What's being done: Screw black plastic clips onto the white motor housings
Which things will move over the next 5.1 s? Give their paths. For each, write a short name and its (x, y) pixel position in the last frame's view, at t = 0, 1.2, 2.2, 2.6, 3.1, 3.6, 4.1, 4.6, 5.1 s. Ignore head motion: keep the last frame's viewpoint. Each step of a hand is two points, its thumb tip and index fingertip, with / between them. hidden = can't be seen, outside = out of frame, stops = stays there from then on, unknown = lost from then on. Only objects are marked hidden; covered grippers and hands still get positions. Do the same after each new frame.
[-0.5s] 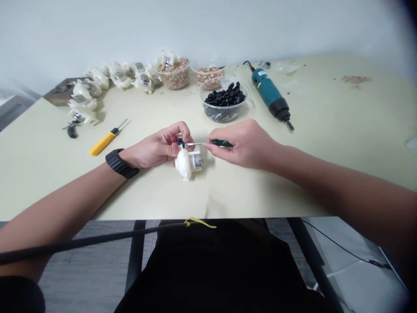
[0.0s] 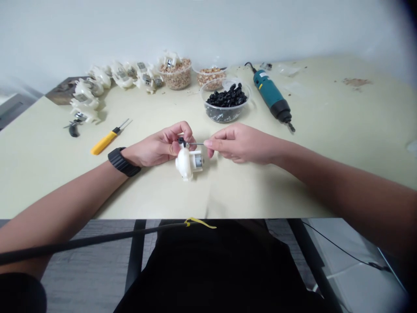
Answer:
white motor housing with black clip: (188, 161) (184, 157) (189, 160) (190, 139) (189, 135) (184, 137) (184, 138) (186, 143) (187, 145)
green-handled screwdriver: (212, 143) (214, 137) (213, 143) (217, 134) (214, 132) (216, 129) (212, 129) (211, 133) (217, 135)
left hand: (185, 149)/(184, 142) (184, 147)/(183, 137) (189, 148)/(189, 139) (188, 133)/(189, 126) (200, 134)/(204, 130) (185, 155)/(192, 129) (188, 155)/(193, 133) (189, 160)/(195, 140) (196, 161)/(194, 141)
right hand: (200, 148)/(212, 159) (207, 142)/(211, 147) (201, 148)/(218, 158) (200, 151)/(201, 137) (195, 141)/(200, 134) (208, 131)/(208, 134) (204, 134)/(208, 133) (206, 136)/(214, 143) (205, 136)/(214, 149)

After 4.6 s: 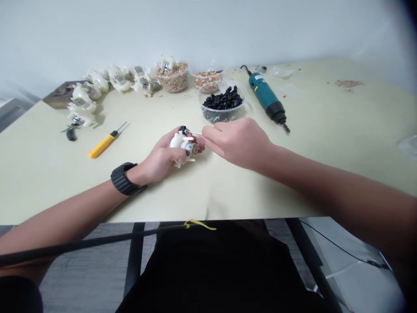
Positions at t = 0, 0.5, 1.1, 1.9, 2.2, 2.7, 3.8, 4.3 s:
white motor housing with black clip: (184, 145) (184, 147) (188, 151) (189, 155) (185, 143) (180, 142) (181, 144) (185, 147)
green-handled screwdriver: (208, 136) (213, 137) (212, 145) (211, 151) (212, 145) (211, 136) (210, 137) (209, 140)
left hand: (186, 162)/(192, 143) (194, 163)/(192, 143) (195, 167)/(196, 149) (193, 171)/(196, 152) (194, 160)/(192, 141) (185, 158)/(187, 137) (182, 160)/(187, 140) (191, 165)/(191, 143)
right hand: (203, 138)/(211, 144) (202, 138)/(211, 151) (198, 144)/(219, 157) (197, 146)/(218, 159) (197, 138)/(211, 152) (206, 142)/(207, 142) (201, 140)/(209, 144) (202, 142)/(211, 147)

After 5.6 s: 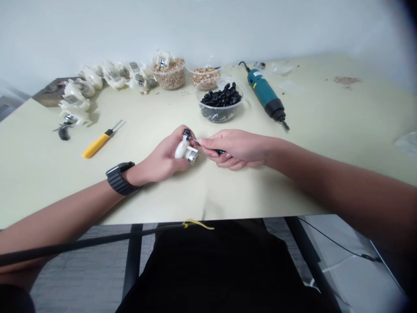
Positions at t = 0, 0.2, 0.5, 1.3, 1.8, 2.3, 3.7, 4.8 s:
white motor housing with black clip: (185, 149) (181, 142) (179, 142) (183, 146) (183, 145) (180, 144) (184, 145) (185, 148)
green-handled screwdriver: (212, 149) (217, 141) (210, 131) (209, 140) (211, 143) (212, 134) (205, 138) (209, 148)
left hand: (189, 167)/(192, 145) (183, 161)/(188, 137) (180, 160)/(188, 137) (185, 165)/(188, 143) (184, 163)/(190, 140) (179, 161)/(189, 140) (188, 163)/(188, 145) (186, 163)/(188, 146)
right hand: (195, 142)/(213, 156) (202, 137)/(206, 148) (204, 135)/(206, 141) (201, 138)/(213, 147) (199, 136)/(211, 149) (208, 135)/(209, 141) (197, 141)/(205, 146) (186, 139)/(209, 155)

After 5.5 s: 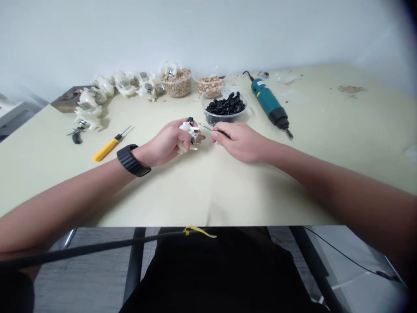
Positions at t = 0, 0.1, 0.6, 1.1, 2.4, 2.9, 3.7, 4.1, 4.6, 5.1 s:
white motor housing with black clip: (190, 133) (190, 134) (190, 140) (192, 143) (190, 142) (191, 145) (193, 146) (196, 145) (194, 144) (190, 144)
green-handled screwdriver: (218, 131) (219, 131) (218, 135) (214, 136) (218, 134) (215, 137) (219, 142) (217, 142) (221, 147) (218, 136)
left hand: (189, 148)/(195, 132) (189, 146)/(195, 133) (188, 149)/(195, 138) (190, 155)/(197, 140) (189, 153)/(197, 139) (189, 157)/(195, 142) (191, 162)/(197, 144) (199, 160)/(199, 145) (194, 162)/(199, 142) (187, 156)/(196, 140)
right hand: (212, 133)/(216, 143) (213, 132)/(216, 141) (210, 135)/(212, 143) (212, 137)/(214, 141) (211, 138)/(212, 143) (214, 138)/(217, 142) (206, 139)/(222, 152) (205, 138)/(221, 151) (207, 142)/(217, 151) (214, 140)/(214, 141)

